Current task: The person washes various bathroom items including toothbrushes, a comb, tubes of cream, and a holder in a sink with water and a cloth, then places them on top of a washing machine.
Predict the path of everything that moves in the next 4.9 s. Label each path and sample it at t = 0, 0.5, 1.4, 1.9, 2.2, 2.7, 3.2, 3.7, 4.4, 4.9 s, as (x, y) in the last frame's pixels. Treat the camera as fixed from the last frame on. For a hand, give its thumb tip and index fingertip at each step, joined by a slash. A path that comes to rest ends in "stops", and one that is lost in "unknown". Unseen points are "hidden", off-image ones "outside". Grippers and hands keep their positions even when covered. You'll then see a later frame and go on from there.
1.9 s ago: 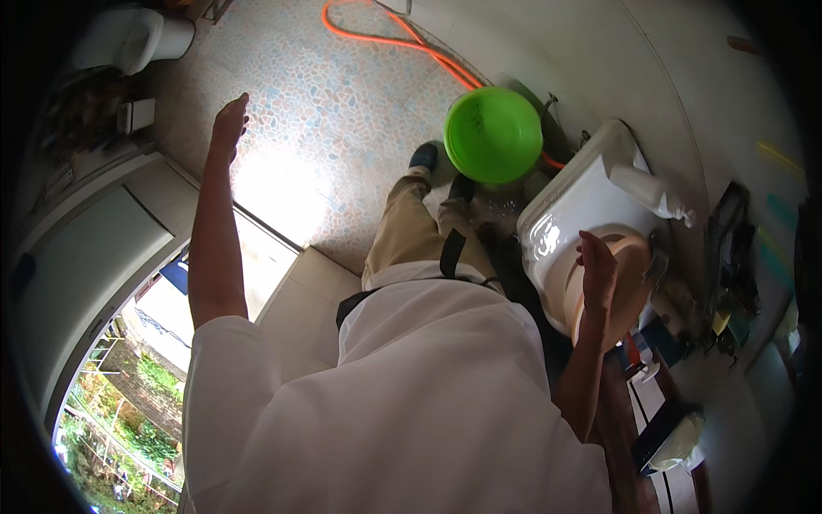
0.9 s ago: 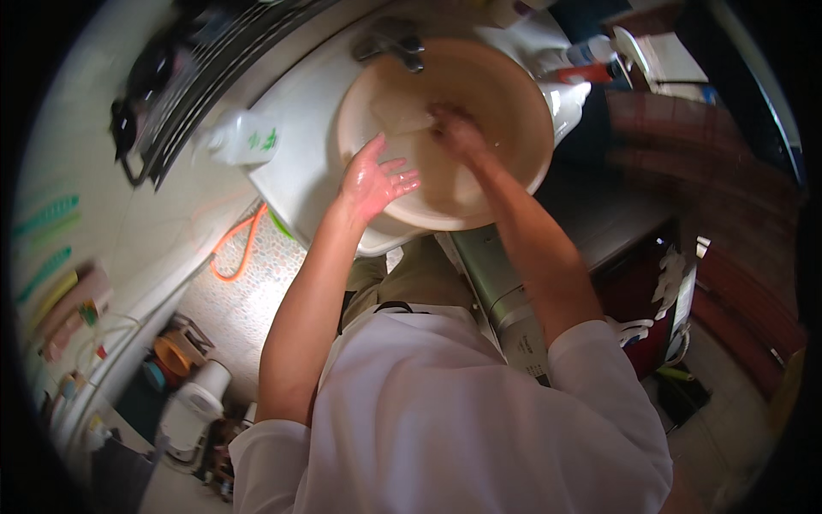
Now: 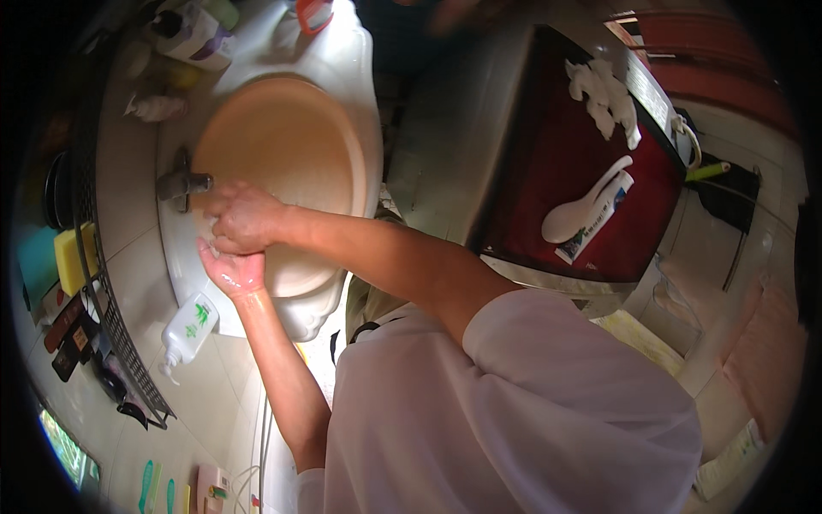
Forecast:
beige cloth: (212, 231) (216, 246) (308, 282) (387, 341) (358, 284) (247, 367) (202, 338) (192, 310) (193, 306) (201, 282)
toothpaste tube: (595, 218) (595, 218) (595, 218) (604, 182) (582, 222) (341, 367) (279, 387) (246, 338) (274, 356) (271, 351)
left hand: (200, 237)/(219, 211) (202, 243)/(221, 223) (567, 238)/(558, 202) (597, 200)/(593, 178) (600, 224)/(578, 184) (300, 336)/(293, 320) (240, 349)/(253, 342) (232, 311)/(222, 287) (254, 311)/(259, 303) (245, 304)/(255, 295)
right hand: (219, 243)/(226, 236) (214, 249)/(219, 251) (295, 246)/(287, 252) (387, 309)/(374, 319) (366, 278)/(346, 263) (264, 381)/(250, 365) (219, 332)/(208, 326) (216, 317)/(195, 289) (209, 315)/(193, 306) (203, 295)/(211, 293)

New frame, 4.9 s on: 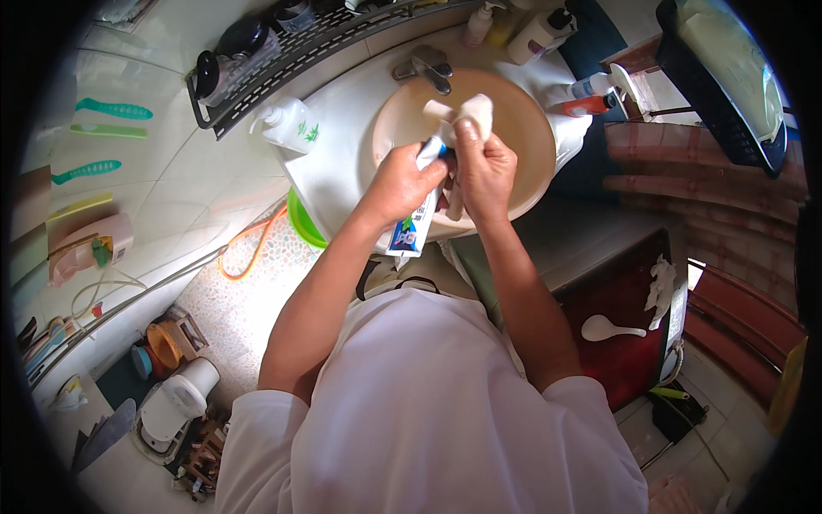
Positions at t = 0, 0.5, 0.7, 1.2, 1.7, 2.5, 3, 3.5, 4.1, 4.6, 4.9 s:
beige cloth: (467, 121) (406, 128) (416, 147) (453, 96) (391, 151) (468, 166) (500, 138) (451, 138) (441, 110) stops
toothpaste tube: (417, 206) (386, 121) (396, 134) (392, 149) (377, 179) (316, 180) (333, 182) stops
left hand: (450, 165)/(455, 171) (365, 105)/(408, 104) (377, 109)/(394, 113) (352, 124)/(365, 126) (347, 159)/(360, 162) (263, 189)/(287, 178) (325, 208)/(339, 217) (411, 137)/(410, 141) (435, 105)/(451, 111) (423, 104)/(438, 116) (434, 106)/(438, 123)
right hand: (461, 126)/(448, 131) (409, 167)/(404, 135) (418, 181)/(411, 160) (446, 124)/(450, 98) (403, 175)/(406, 163) (460, 144)/(449, 152) (491, 116)/(501, 111) (441, 140)/(442, 133) (439, 121)/(435, 126) (457, 115)/(442, 122) (448, 114)/(433, 120)

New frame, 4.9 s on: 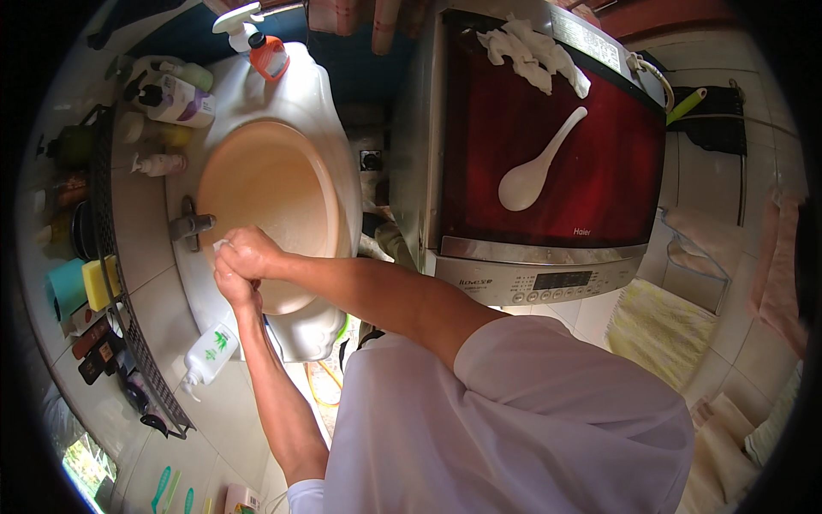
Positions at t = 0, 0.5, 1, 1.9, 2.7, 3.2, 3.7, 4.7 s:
beige cloth: (220, 247) (257, 235) (278, 238) (290, 248) (274, 203) (270, 219) (271, 231) (272, 155)
white plastic ladle: (534, 171) (534, 171) (510, 150) (272, 251) (273, 259) (275, 259) (269, 248) (256, 223)
left hand: (219, 248)/(240, 241) (509, 189)/(495, 137) (497, 192)/(495, 159) (267, 237)/(277, 229) (277, 238)/(291, 233) (285, 232)/(280, 230) (276, 230)/(280, 223) (293, 232)/(295, 236)
right hand: (224, 245)/(232, 252) (253, 223)/(255, 218) (271, 235)/(274, 225) (294, 262)/(293, 255) (262, 215)/(265, 208) (262, 225)/(265, 220) (267, 227)/(268, 221) (266, 179)/(266, 169)

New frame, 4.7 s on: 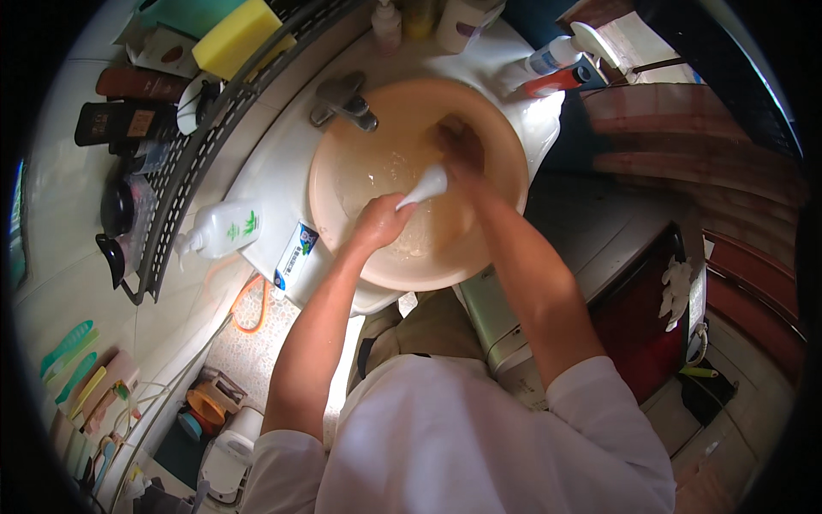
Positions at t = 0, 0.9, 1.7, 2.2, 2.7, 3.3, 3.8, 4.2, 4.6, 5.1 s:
beige cloth: (452, 132) (427, 139) (398, 151) (431, 152) (427, 147) (432, 162) (378, 185) (373, 164) (371, 175) (360, 199)
white plastic ladle: (425, 188) (401, 183) (390, 185) (298, 143) (286, 175) stops
left hand: (407, 207)/(401, 209) (385, 204)/(392, 212) (392, 210)/(394, 202) (297, 192)/(285, 171) (318, 194)/(289, 172) (375, 156)/(373, 166) (372, 155)/(392, 161) (367, 151)/(388, 144) (363, 153)/(384, 154) (349, 178)/(371, 181)
right hand: (429, 144)/(433, 135) (422, 140)/(427, 131) (395, 165)/(396, 156) (431, 167)/(424, 147) (422, 156)/(424, 133) (433, 170)/(437, 159) (378, 203)/(380, 189) (369, 170)/(368, 160) (383, 160)/(373, 166) (368, 187)/(361, 192)

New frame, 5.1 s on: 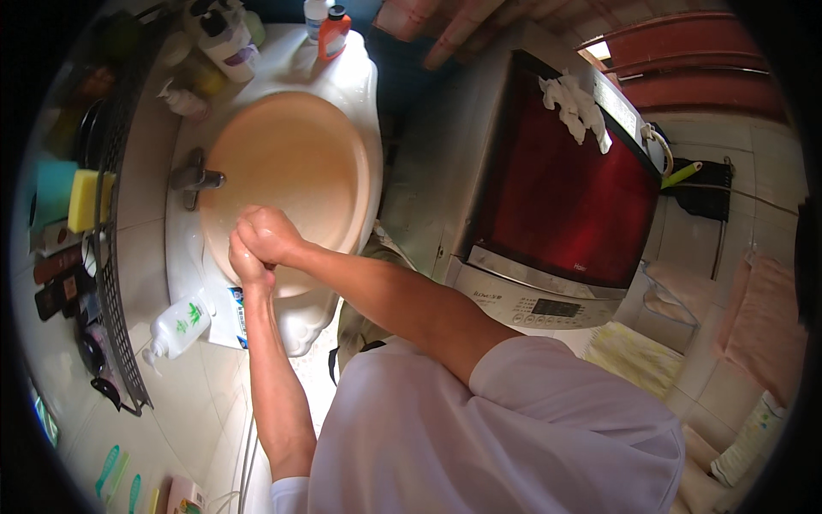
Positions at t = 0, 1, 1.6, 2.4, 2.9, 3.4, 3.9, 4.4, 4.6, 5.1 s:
beige cloth: (249, 236) (197, 291) (276, 330) (261, 327) (251, 397) (269, 331) (364, 277) (390, 297) (356, 329) (268, 367)
pale blue cup: hidden hidden hidden hidden hidden hidden (271, 318) (276, 214) (268, 201) (268, 201)
left hand: (233, 227)/(253, 217) (174, 299)/(188, 294) (201, 348)/(219, 342) (337, 368)/(311, 354) outside unknown
right hand: (243, 223)/(245, 230) (215, 286)/(219, 287) (260, 324)/(257, 310) (259, 280)/(233, 248) (235, 414)/(202, 395) (270, 342)/(234, 309) (389, 247)/(326, 222) (420, 269)/(365, 245) (365, 305)/(319, 284) (251, 349)/(244, 336)

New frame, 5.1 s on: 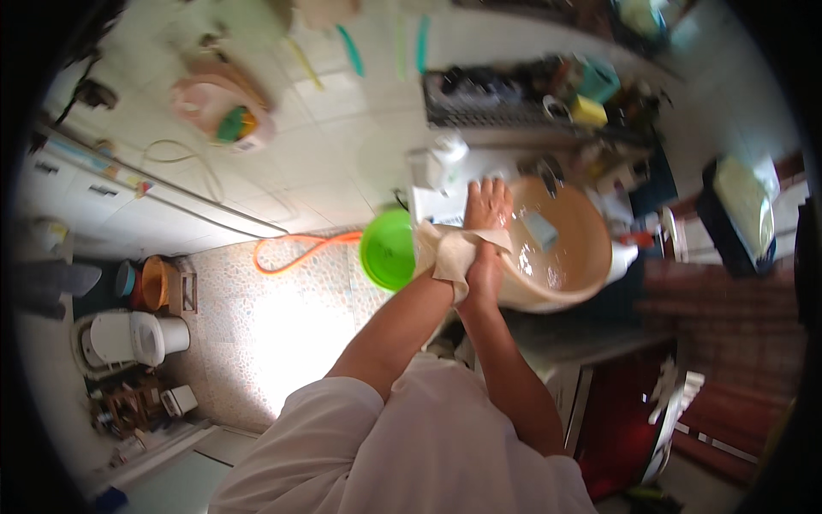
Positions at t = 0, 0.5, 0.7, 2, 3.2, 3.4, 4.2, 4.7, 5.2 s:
beige cloth: (456, 253) (480, 223) hidden hidden hidden hidden hidden hidden hidden
off-white cup: outside outside outside outside outside outside (552, 235) hidden hidden
brown toothbrush: (238, 71) (238, 71) (238, 71) (238, 71) (238, 71) (238, 71) (238, 71) (238, 71) (252, 49)
left hand: (502, 202)/(504, 195) (460, 245)/(459, 225) (283, 61)/(228, 38) (367, 30)/(286, 7) (496, 119)/(452, 64) outside (560, 229)/(537, 192) (238, 88)/(199, 95) (288, 54)/(275, 58)
right hand: (490, 239)/(477, 229) (499, 207)/(478, 201) unknown

